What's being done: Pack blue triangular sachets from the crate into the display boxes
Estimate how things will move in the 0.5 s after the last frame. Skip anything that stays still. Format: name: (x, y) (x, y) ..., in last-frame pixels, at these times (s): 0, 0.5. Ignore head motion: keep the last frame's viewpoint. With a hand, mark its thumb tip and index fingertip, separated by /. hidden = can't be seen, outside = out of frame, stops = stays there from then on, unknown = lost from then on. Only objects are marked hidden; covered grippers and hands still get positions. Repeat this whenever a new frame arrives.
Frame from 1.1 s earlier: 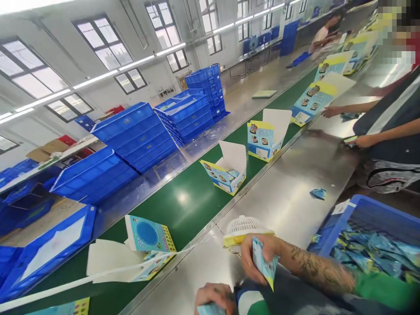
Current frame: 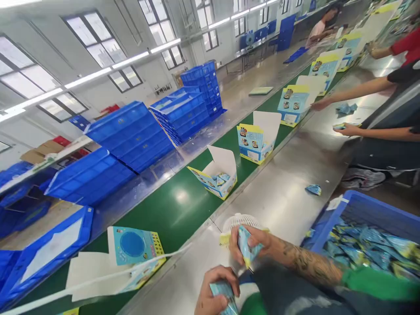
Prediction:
blue triangular sachet: (224, 296) (230, 267)
blue triangular sachet: (247, 246) (243, 254)
left hand: (225, 284)/(232, 269) (239, 264)/(230, 241)
right hand: (246, 234)/(233, 236) (236, 242)/(231, 248)

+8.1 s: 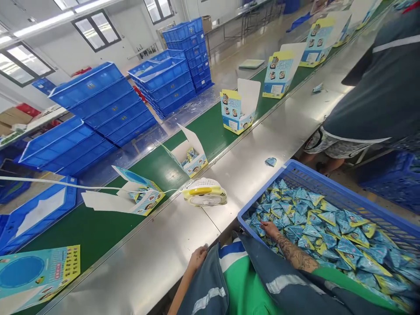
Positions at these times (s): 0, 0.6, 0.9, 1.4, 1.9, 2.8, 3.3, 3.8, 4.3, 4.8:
blue triangular sachet: hidden (271, 199) (211, 212) (192, 223) (178, 220) hidden hidden hidden (171, 217) (172, 218)
blue triangular sachet: hidden (280, 216) (223, 219) (231, 231) (243, 187) (229, 195) (223, 194) (221, 196) (218, 203) (214, 206)
left hand: (210, 249)/(208, 255) (226, 224)/(226, 211) (218, 211)/(216, 206) (195, 220)/(191, 215) (173, 218)/(176, 216) unknown

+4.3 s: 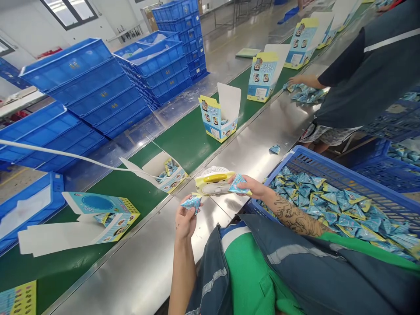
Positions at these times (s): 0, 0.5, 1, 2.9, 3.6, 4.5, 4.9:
blue triangular sachet: (192, 203) (191, 204) (189, 206) (108, 285) (118, 289) (120, 288) (121, 287)
blue triangular sachet: (240, 186) (236, 189) hidden (128, 252) (143, 244) stops
left hand: (195, 207)/(190, 198) (194, 206)/(189, 201) (178, 208)/(186, 197) (107, 286)/(107, 288) (112, 293)/(117, 295) (114, 294)/(120, 294) unknown

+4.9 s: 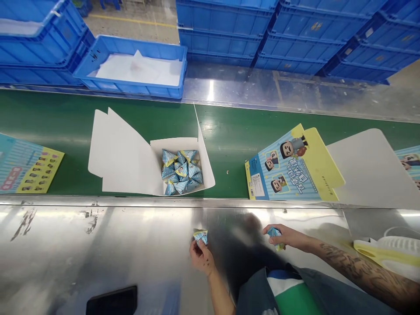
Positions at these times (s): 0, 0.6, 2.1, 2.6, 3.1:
blue triangular sachet: (201, 237) (204, 238) (218, 234) (237, 246) (321, 303)

